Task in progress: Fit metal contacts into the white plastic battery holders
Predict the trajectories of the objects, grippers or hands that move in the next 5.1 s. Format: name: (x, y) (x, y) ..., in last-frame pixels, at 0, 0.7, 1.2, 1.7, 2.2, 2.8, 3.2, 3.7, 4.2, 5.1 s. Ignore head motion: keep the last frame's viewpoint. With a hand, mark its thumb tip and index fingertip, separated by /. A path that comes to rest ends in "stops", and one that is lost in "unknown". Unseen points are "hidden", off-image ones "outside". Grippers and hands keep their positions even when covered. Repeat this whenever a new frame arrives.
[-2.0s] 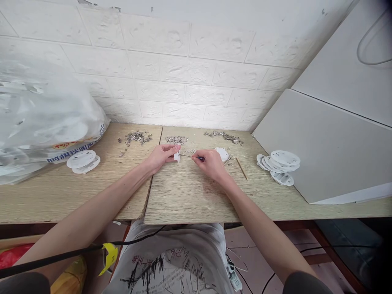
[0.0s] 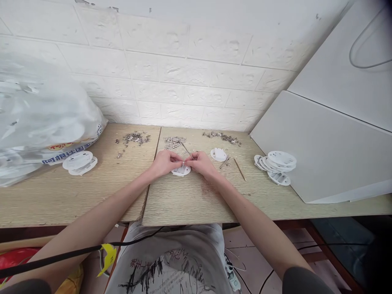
small dark-handled screwdriver: (189, 154) (193, 151) (192, 152) (194, 155) (192, 155) (192, 155) (197, 151) (196, 151) (192, 157) (189, 156)
round white plastic battery holder: (181, 168) (183, 163) (179, 147) (177, 149) (177, 149) (178, 148) (179, 150) (185, 157) (183, 160) (181, 169)
left hand: (184, 164)/(185, 163) (186, 156)/(187, 155) (175, 141)/(180, 142) (176, 143)/(180, 144) (177, 145)/(182, 145) (177, 144)/(182, 145) (178, 144)/(183, 145) (186, 156)/(185, 151) (184, 157)/(183, 157) (184, 166)/(182, 168)
right hand: (186, 164)/(187, 165) (186, 159)/(189, 159) (192, 151)/(186, 150) (192, 154)/(187, 153) (194, 155)/(189, 157) (194, 155)/(190, 158) (191, 150)/(188, 153) (191, 152)/(191, 154) (188, 155)/(185, 154) (185, 166)/(185, 166)

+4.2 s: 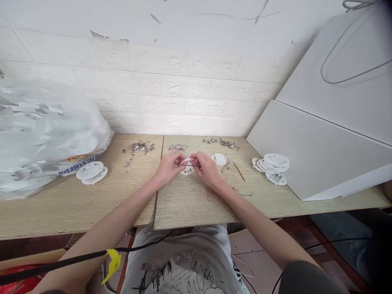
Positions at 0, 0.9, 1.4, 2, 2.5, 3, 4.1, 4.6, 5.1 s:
small dark-handled screwdriver: (196, 163) (193, 162) (190, 169) (193, 163) (198, 159) (197, 161) hidden hidden (272, 177)
round white plastic battery holder: (187, 166) (185, 175) (185, 179) (184, 174) (185, 170) (183, 171) (262, 178) stops
left hand: (189, 163)/(188, 163) (188, 171)/(186, 173) (185, 172)/(183, 170) (186, 165)/(185, 168) (185, 161)/(186, 164) (184, 164)/(188, 164) (211, 189)/(228, 194) unknown
right hand: (192, 161)/(189, 160) (189, 171)/(190, 171) (190, 172)/(191, 173) (190, 165)/(188, 166) stops

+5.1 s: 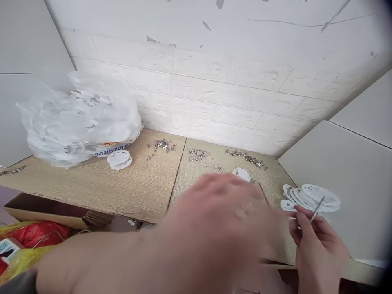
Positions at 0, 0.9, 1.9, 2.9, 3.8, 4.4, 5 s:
small dark-handled screwdriver: (314, 216) (218, 164) (212, 162) (218, 162) stops
round white plastic battery holder: (118, 157) (150, 160) (211, 179) (208, 176) (208, 176) (209, 172) (210, 172)
round white plastic battery holder: (122, 164) hidden (188, 169) hidden hidden (198, 173) hidden
left hand: (244, 241)/(265, 225) (153, 172)/(156, 172) (215, 189)/(216, 169) (210, 187)/(213, 169) (209, 186)/(211, 165) (213, 182)/(211, 154) (213, 183)/(212, 163)
right hand: (298, 210)/(294, 208) (220, 166)/(216, 168) (212, 166)/(210, 167) (217, 163)/(216, 166) (216, 166)/(214, 165) stops

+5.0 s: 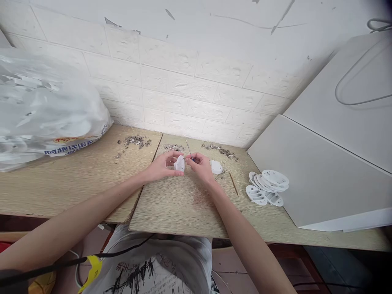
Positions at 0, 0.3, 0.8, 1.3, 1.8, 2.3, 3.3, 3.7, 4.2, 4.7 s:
left hand: (183, 174)/(184, 156) (184, 175)/(186, 156) (186, 175)/(186, 157) (186, 172)/(188, 159) (185, 163)/(187, 158) (180, 162)/(180, 156) (183, 162)/(181, 163) (183, 162)/(181, 164) (183, 161)/(181, 164) (181, 163)/(178, 152)

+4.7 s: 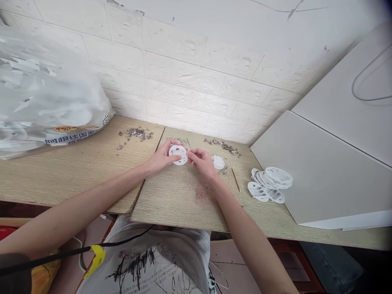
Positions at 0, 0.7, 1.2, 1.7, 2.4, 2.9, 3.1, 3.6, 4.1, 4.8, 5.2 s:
small dark-handled screwdriver: (190, 149) (194, 152) (195, 151) (193, 152) (193, 150) (197, 154) stops
round white plastic battery holder: (178, 154) (184, 157) (184, 157) (183, 155) (179, 150) (175, 145) (174, 144) (176, 146) (175, 145) (178, 148) (179, 151)
left hand: (184, 157)/(181, 145) (189, 166)/(191, 150) (189, 166)/(192, 149) (188, 165)/(190, 149) (181, 149)/(187, 147) (173, 137)/(179, 141) (171, 136)/(178, 139) (173, 138)/(179, 142) (172, 137)/(179, 141) (176, 141)/(182, 147) (178, 144)/(184, 149)
right hand: (187, 152)/(188, 156) (189, 153)/(192, 158) (187, 153)/(191, 159) (189, 154)/(186, 154) (189, 151)/(185, 155) (196, 153)/(193, 156) stops

